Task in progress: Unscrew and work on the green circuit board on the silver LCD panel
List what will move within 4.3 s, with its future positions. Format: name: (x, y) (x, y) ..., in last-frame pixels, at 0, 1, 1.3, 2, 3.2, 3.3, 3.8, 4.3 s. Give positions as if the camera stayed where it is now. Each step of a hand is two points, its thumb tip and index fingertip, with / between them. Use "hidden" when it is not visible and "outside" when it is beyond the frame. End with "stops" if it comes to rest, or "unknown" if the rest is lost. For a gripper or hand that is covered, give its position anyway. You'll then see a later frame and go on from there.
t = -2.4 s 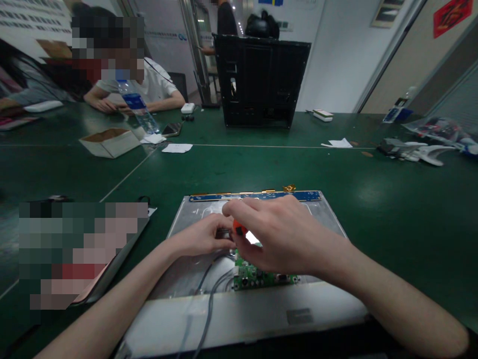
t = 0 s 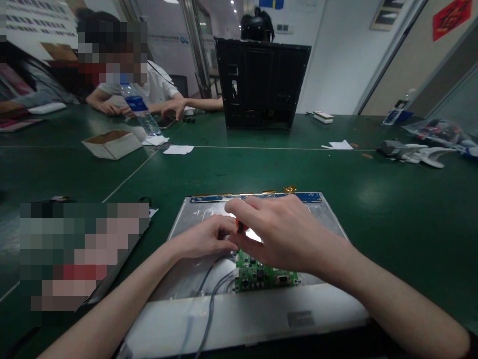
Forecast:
red and black screwdriver: (241, 226) (240, 225) (240, 226) (241, 225) (241, 227) (241, 226) (242, 225) (247, 218)
right hand: (235, 232)/(231, 220) (237, 231)/(229, 217) (239, 232)/(230, 219) (236, 230)/(229, 217) (233, 235)/(231, 219) (239, 233)/(231, 220) (238, 232)/(232, 219) (244, 223)/(236, 210)

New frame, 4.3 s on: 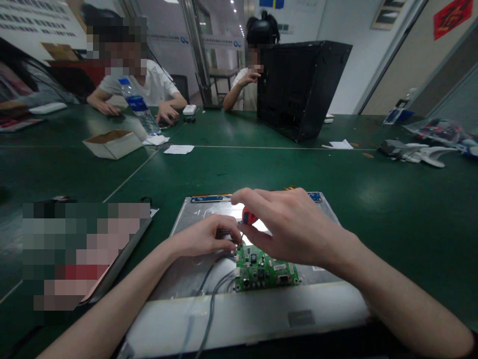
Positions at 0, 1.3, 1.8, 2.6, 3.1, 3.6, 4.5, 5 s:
red and black screwdriver: (248, 217) (268, 198) (268, 199) (267, 201) (265, 211) (248, 256) (240, 263) (239, 263)
left hand: (237, 248)/(240, 246) (239, 251)/(236, 254) (234, 293)/(238, 292) (236, 293)/(240, 290) (236, 292)/(239, 293) (232, 286)/(235, 283) (234, 288)/(237, 287) (235, 286)/(242, 279)
right hand: (245, 223)/(237, 209) (263, 205)/(257, 187) (262, 207)/(254, 189) (261, 212)/(256, 193) (259, 222)/(253, 202) (242, 272)/(230, 256) (235, 276)/(228, 262) (237, 279)/(228, 262)

